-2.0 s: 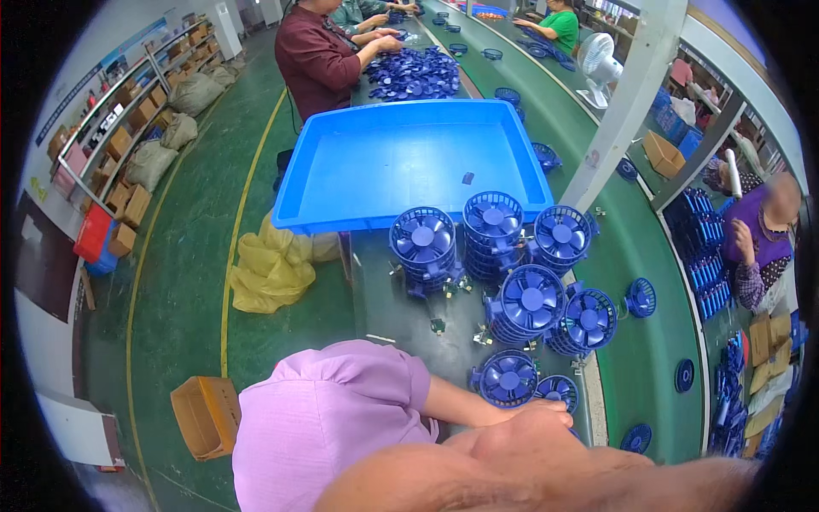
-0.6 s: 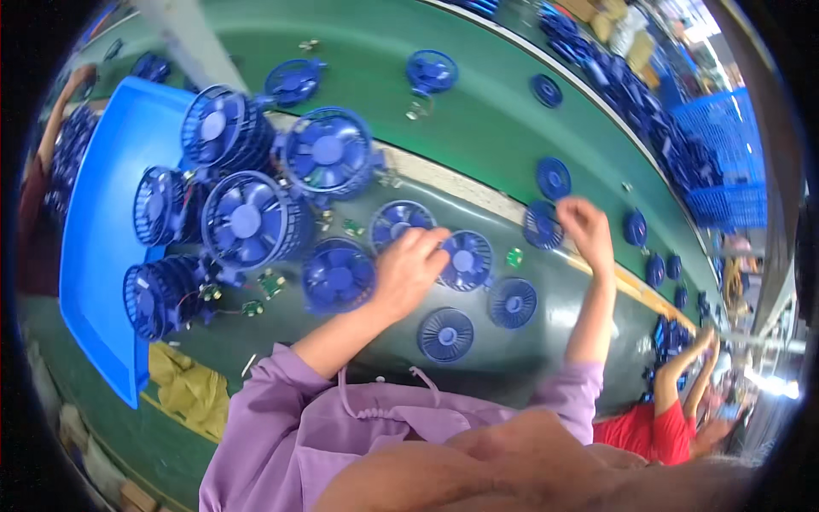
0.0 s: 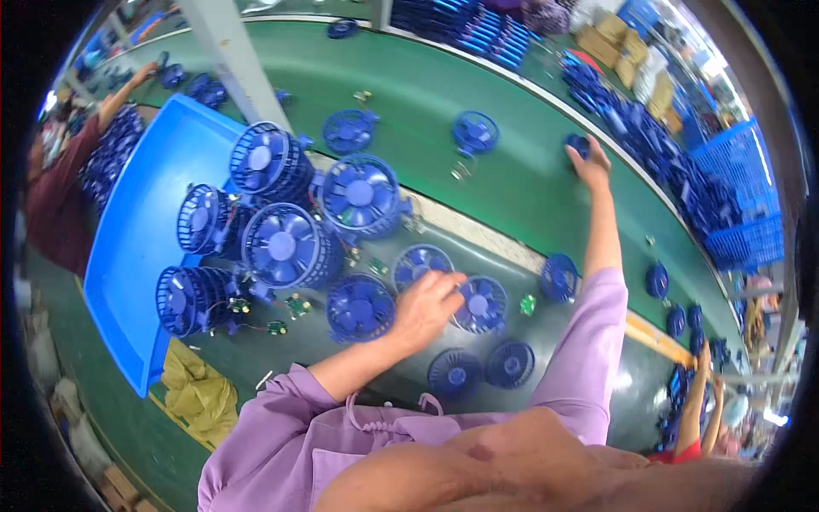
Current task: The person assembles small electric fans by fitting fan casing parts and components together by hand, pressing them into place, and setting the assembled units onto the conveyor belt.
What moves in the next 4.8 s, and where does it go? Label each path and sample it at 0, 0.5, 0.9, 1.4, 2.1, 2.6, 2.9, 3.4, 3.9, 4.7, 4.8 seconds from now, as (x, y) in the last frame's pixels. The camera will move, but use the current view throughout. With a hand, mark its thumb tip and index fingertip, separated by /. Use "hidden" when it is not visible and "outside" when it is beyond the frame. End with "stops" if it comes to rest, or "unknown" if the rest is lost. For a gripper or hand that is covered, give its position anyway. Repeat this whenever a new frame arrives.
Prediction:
blue fan housing with blades: (475, 132) (475, 132) (475, 132) (475, 132) (515, 160) (509, 192) (502, 223) (446, 338) (465, 302) (665, 319) (665, 319)
blue fan housing with blades: (348, 131) (348, 131) (348, 131) (348, 131) (348, 131) (348, 131) (348, 131) (348, 131) (348, 131) (481, 191) (489, 194)
round blue fan grille: (561, 275) (561, 275) (559, 294) (528, 271) (522, 147) (519, 175) (516, 203) (472, 303) (473, 287) (672, 328) (672, 328)
round blue fan grille: (578, 147) (547, 221) (522, 290) (522, 290) (522, 290) (522, 290) (522, 290) (522, 290) (522, 290) (521, 297) (537, 299)
left hand: (451, 305)/(458, 298) (448, 302)/(450, 299) (452, 311)/(460, 307) (457, 314)/(468, 308) (468, 309)/(468, 303) (471, 310)/(478, 300) (482, 302)/(480, 277) (466, 244)/(483, 223) (473, 267)/(462, 222) (463, 169)/(452, 152) (466, 169)/(454, 158)
right hand: (566, 150)/(586, 134) (540, 230)/(550, 201) (551, 296)/(554, 275) (522, 276)/(520, 254) (526, 138)/(529, 125) (508, 177)/(527, 148) (517, 196)/(523, 167) (479, 313)/(498, 234) (490, 261)/(484, 225) (509, 295)/(535, 267) (523, 287)/(540, 269)

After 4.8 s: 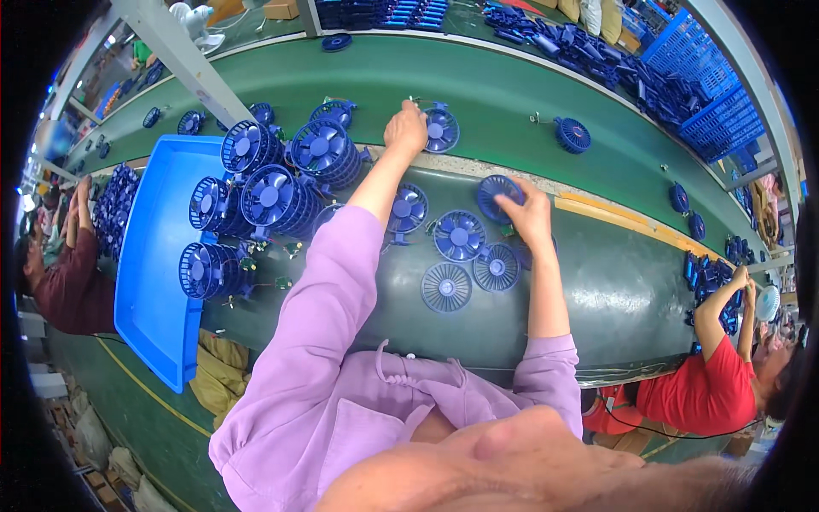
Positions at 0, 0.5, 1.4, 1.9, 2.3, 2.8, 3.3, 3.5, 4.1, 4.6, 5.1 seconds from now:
blue fan housing with blades: (439, 129) (454, 168) (489, 128) (549, 118) stops
blue fan housing with blades: (333, 115) (333, 115) (333, 115) (382, 115) (423, 125) (467, 160) (464, 152) (466, 141) (525, 130) stops
blue fan housing with blades: (458, 237) (458, 237) (458, 237) (458, 237) (458, 237) (458, 237) (458, 237) (458, 237) (465, 232) (444, 177) (394, 178)
round blue fan grille: (499, 197) (460, 168) (491, 125) (551, 116) stops
round blue fan grille: (527, 250) (527, 250) (530, 245) (532, 242) (543, 213) (480, 165) (477, 153) (475, 142) (526, 128) stops
round blue fan grille: (495, 266) (495, 266) (495, 266) (495, 266) (495, 266) (495, 266) (495, 266) (495, 266) (490, 269) (506, 188) (400, 172)
left hand: (420, 119)/(408, 114) (428, 136)/(463, 141) (480, 131)/(471, 104) (376, 110)/(360, 101) (406, 115)/(397, 107) (451, 126)/(478, 135) (466, 158)/(455, 138) (470, 150)/(459, 129) (475, 216)/(473, 211) (439, 156)/(445, 148) (407, 134)/(420, 134)
right hand: (495, 200)/(507, 182) (443, 185)/(457, 155) (503, 114)/(499, 102) (527, 259)/(541, 218) (541, 206)/(551, 198) (453, 183)/(477, 160) (485, 157)/(466, 136) (478, 145)/(464, 129) (502, 260)/(517, 243) (521, 185)/(526, 170) (424, 189)/(430, 135)

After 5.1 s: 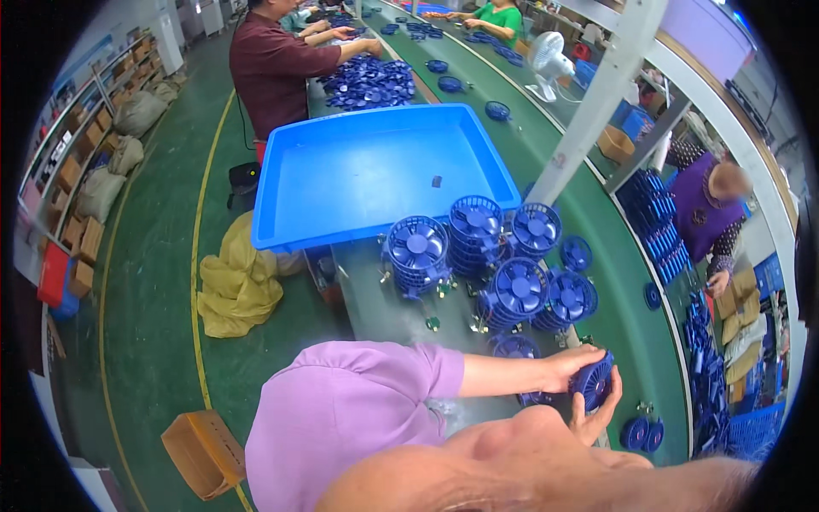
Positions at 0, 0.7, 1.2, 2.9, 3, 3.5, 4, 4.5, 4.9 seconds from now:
blue fan housing with blades: (587, 380) (604, 367) (601, 372) (654, 452) stops
blue fan housing with blades: (599, 304) (599, 304) (599, 304) (599, 304) (599, 304) (599, 304) (599, 304) (626, 370) (626, 377)
round blue fan grille: (595, 383) (607, 365) (605, 372) (655, 451) stops
round blue fan grille: (653, 296) (653, 296) (653, 296) (653, 296) (653, 296) (672, 329) (653, 353) (630, 369) (629, 379)
left hand: (601, 351)/(604, 359) (603, 377)/(610, 350) (605, 366)/(608, 343) (530, 461)/(538, 459) (527, 455)/(536, 452) (526, 451)/(538, 451) (528, 447)/(536, 448) (533, 443)/(541, 444) (563, 417)/(578, 392)
right hand: (574, 393)/(612, 371) (604, 376)/(604, 359) (615, 376)/(614, 354) (655, 334)/(671, 332) (647, 323)/(663, 323) (653, 346)/(664, 350) (653, 391)/(642, 394) (602, 394)/(627, 379) (589, 403)/(621, 385)

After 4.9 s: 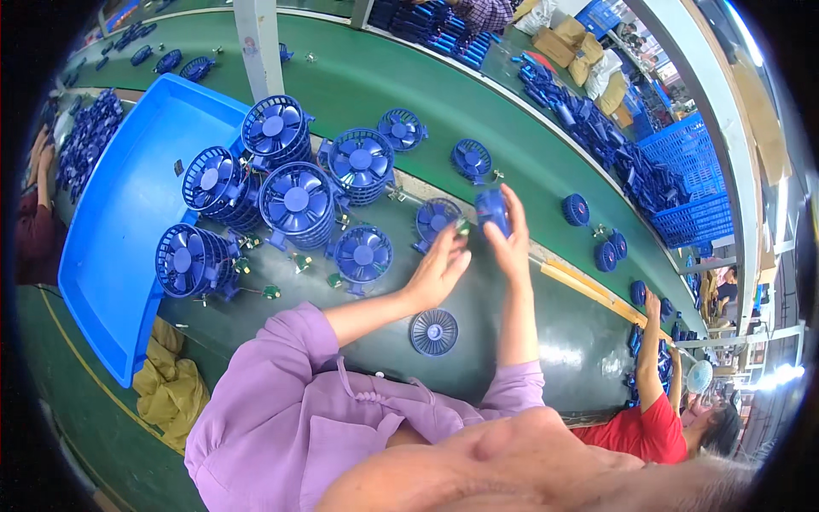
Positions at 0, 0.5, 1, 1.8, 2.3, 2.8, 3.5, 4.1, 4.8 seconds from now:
blue fan housing with blades: (490, 212) (521, 255) (558, 278) (565, 254) (568, 241) stops
blue fan housing with blades: (471, 159) (471, 159) (471, 159) (471, 159) (502, 160) (488, 155) (495, 197) (456, 217) (414, 236)
blue fan housing with blades: (399, 129) (399, 129) (399, 129) (399, 129) (399, 129) (479, 164) (479, 202) (444, 221) hidden
round blue fan grille: (498, 210) (548, 265) (587, 294) (577, 258) (571, 240) stops
left hand: (468, 260)/(463, 225) (458, 224)/(457, 190) (473, 224)/(481, 195) (459, 298)/(470, 284) (467, 300)/(469, 294) (477, 305)/(479, 298) (465, 302)/(469, 294) (471, 307)/(473, 303) (471, 316)/(473, 314)
right hand: (483, 227)/(503, 188) (475, 241)/(473, 199) (491, 240)/(492, 195) (541, 207)/(567, 200) (486, 168)/(510, 150) (467, 165)/(489, 140) (468, 221)/(492, 172) (457, 255)/(476, 200) (463, 240)/(452, 203)

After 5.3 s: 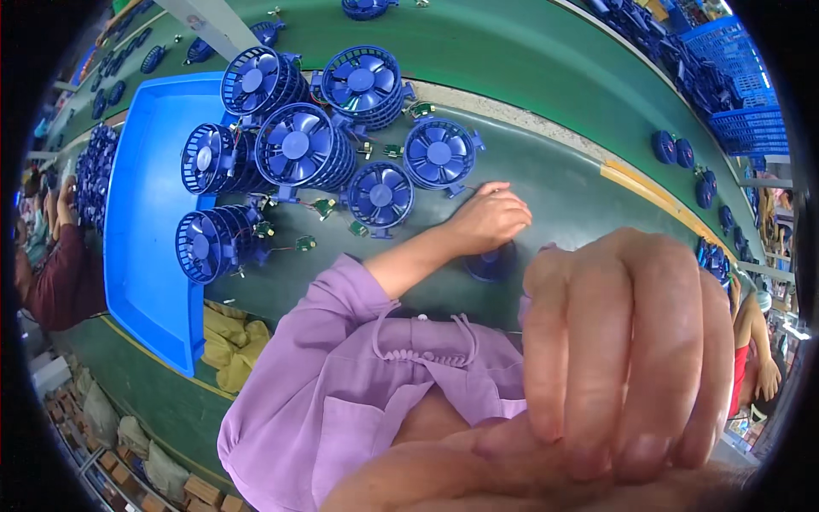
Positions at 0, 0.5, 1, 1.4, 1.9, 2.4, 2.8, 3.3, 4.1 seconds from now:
blue fan housing with blades: (365, 6) (365, 6) (365, 6) (365, 6) (420, 9) (372, 0) (321, 29) (423, 19) (366, 195)
blue fan housing with blades: (265, 32) (265, 32) (265, 32) (265, 32) (265, 32) (265, 32) (188, 70) (296, 47) (286, 355)
left hand: (518, 227)/(522, 224) (516, 227)/(522, 223) (516, 229)/(522, 225) (518, 227)/(515, 223) (526, 233)/(521, 213) (522, 232)/(518, 228) (524, 234)/(532, 217) (522, 230)/(524, 227) (431, 261)/(436, 245)
right hand: (693, 430)/(683, 453) (756, 401)/(696, 443) (745, 381)/(699, 419) (531, 19)/outside (419, 24)/outside (373, 20)/outside (332, 54)/(316, 21) (419, 52)/(430, 11) (406, 212)/(366, 165)

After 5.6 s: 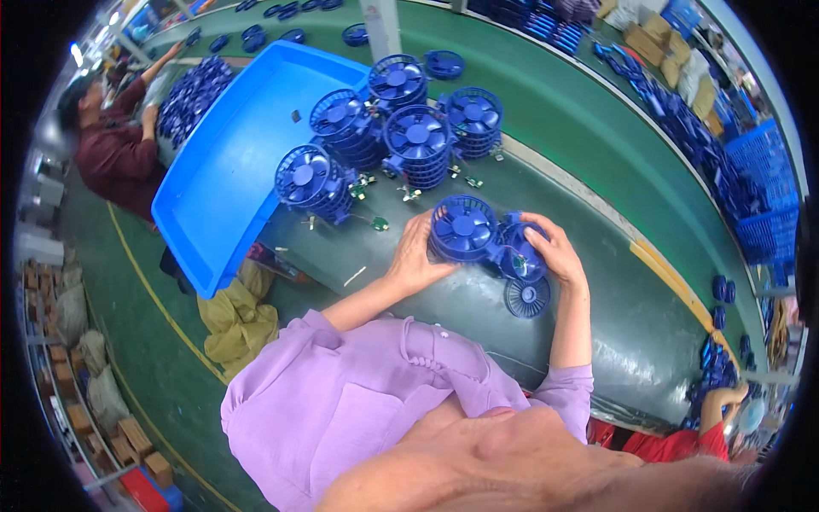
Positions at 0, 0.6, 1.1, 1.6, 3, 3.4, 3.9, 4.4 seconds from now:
blue fan housing with blades: (526, 250) (468, 240) (503, 247) (446, 243) hidden (468, 233) (482, 234) (538, 233)
blue fan housing with blades: (505, 247) (447, 246) (482, 253) hidden hidden hidden (463, 246) (497, 235)
blue fan housing with blades: (453, 250) (394, 251) (428, 241) hidden hidden hidden hidden hidden
blue fan housing with blades: (463, 225) (389, 225) (432, 217) (390, 223) (405, 218) (405, 209) (355, 212) (393, 221)
blue fan housing with blades: (457, 239) (385, 243) (420, 232) hidden hidden hidden hidden hidden
left hand: (454, 267)/(439, 210) (399, 258)/(371, 213) (427, 253)/(404, 200) (400, 250)/(356, 199) (411, 254)/(373, 200) (405, 247)/(395, 222) (363, 246)/(351, 237) (398, 258)/(390, 241)
right hand: (522, 235)/(516, 218) (462, 220)/(456, 210) (498, 228)/(493, 214) (455, 235)/(444, 228) (501, 213)/(494, 202) (486, 229)/(471, 214) (481, 219)/(475, 210) (536, 207)/(517, 198)

